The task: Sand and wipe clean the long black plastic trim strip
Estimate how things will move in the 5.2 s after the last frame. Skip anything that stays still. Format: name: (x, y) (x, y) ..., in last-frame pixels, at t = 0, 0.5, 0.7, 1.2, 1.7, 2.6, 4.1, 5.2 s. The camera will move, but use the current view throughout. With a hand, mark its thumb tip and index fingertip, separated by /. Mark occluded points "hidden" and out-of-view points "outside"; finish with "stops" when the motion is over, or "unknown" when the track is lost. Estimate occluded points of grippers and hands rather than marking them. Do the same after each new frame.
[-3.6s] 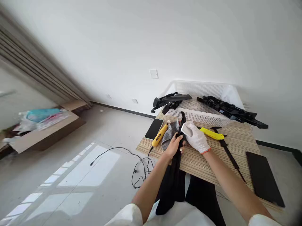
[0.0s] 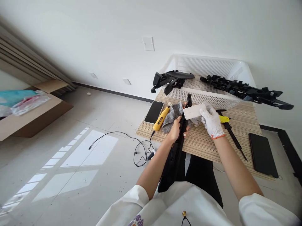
right hand: (200, 110)/(202, 105) (202, 108)/(205, 104) (203, 108)/(205, 105) (202, 108)/(203, 106) (200, 109)/(202, 106) (201, 108)/(203, 105) (210, 110)/(211, 104) (223, 120)/(226, 111)

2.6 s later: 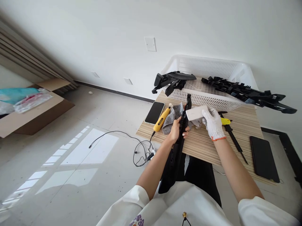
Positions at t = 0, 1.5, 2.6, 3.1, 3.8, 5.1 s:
yellow utility knife: (225, 121) (225, 121) (226, 120) (214, 132) (206, 144) (196, 155)
left hand: (180, 118)/(184, 123) (180, 119)/(183, 122) (187, 120)/(186, 122) (192, 125)/(188, 127) (188, 123)/(189, 127) unknown
right hand: (202, 110)/(204, 107) (211, 112)/(212, 106) (224, 122)/(227, 113) (207, 133)/(210, 126) (201, 137)/(199, 135) (194, 139)/(189, 143)

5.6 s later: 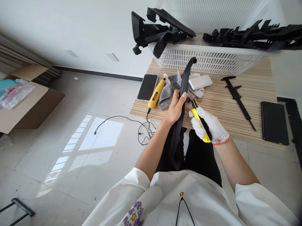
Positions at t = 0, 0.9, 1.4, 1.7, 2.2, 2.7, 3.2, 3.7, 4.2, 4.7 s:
long black plastic trim strip: hidden (181, 110) (181, 109) (179, 109) (179, 102) (194, 87) (213, 82) (216, 95) (210, 99) (203, 103)
yellow utility knife: (201, 122) (199, 124) (200, 122) (217, 105) (219, 88) (225, 90) stops
right hand: (196, 108)/(191, 115) (195, 109)/(189, 115) (197, 107)/(190, 114) (213, 99)/(211, 100) (214, 89)/(222, 81) (215, 93)/(210, 89) (215, 110)/(207, 120) (211, 113)/(213, 118) (203, 115)/(207, 120) (197, 116)/(202, 121)

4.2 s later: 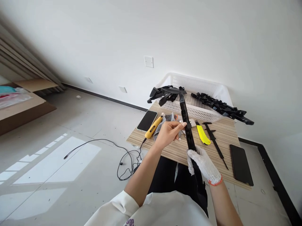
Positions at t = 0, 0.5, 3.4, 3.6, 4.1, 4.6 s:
long black plastic trim strip: (190, 139) (187, 141) (195, 139) (196, 139) (192, 135) (191, 140)
right hand: (186, 150)/(189, 155) (182, 151)/(186, 155) (190, 146)/(190, 151) (190, 146)/(190, 151) (188, 147)/(188, 154) (187, 149)/(187, 153)

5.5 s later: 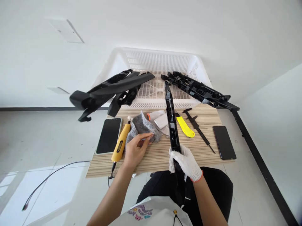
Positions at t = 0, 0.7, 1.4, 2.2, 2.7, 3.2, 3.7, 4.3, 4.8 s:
long black plastic trim strip: (175, 141) (173, 148) (169, 150) (168, 153) (164, 166) (167, 163) (174, 173) (175, 155) (167, 151)
left hand: (150, 139)/(151, 136) (151, 140)/(154, 140) (173, 145)/(171, 136) (170, 150)/(168, 135) (167, 181)/(162, 148) (171, 169)/(167, 147) (183, 179)/(177, 149) (185, 164)/(182, 143) (177, 160)/(169, 137)
right hand: (169, 154)/(170, 154) (168, 157)/(170, 157) (165, 180)/(160, 158) (171, 183)/(165, 174) (169, 188)/(166, 180) (168, 183)/(169, 177) unknown

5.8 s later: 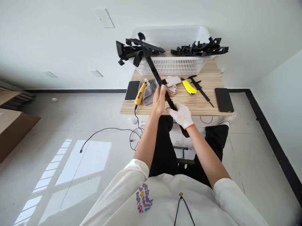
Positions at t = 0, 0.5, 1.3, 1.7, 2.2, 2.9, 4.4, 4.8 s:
long black plastic trim strip: (162, 87) (166, 100) (165, 102) (167, 101) (167, 96) (166, 90) (163, 96) (164, 95)
left hand: (164, 85)/(170, 85) (166, 97)/(168, 96) (165, 101)/(165, 98) (167, 98)/(166, 95) (167, 94)/(166, 95) (166, 91)/(166, 93) (167, 97)/(164, 96) (168, 97)/(165, 96)
right hand: (166, 108)/(170, 110) (164, 111)/(169, 112) (176, 91)/(175, 96) (172, 86)/(174, 85) (171, 83)/(171, 79) (170, 83)/(168, 78) (180, 87)/(185, 78) (179, 84)/(181, 81)

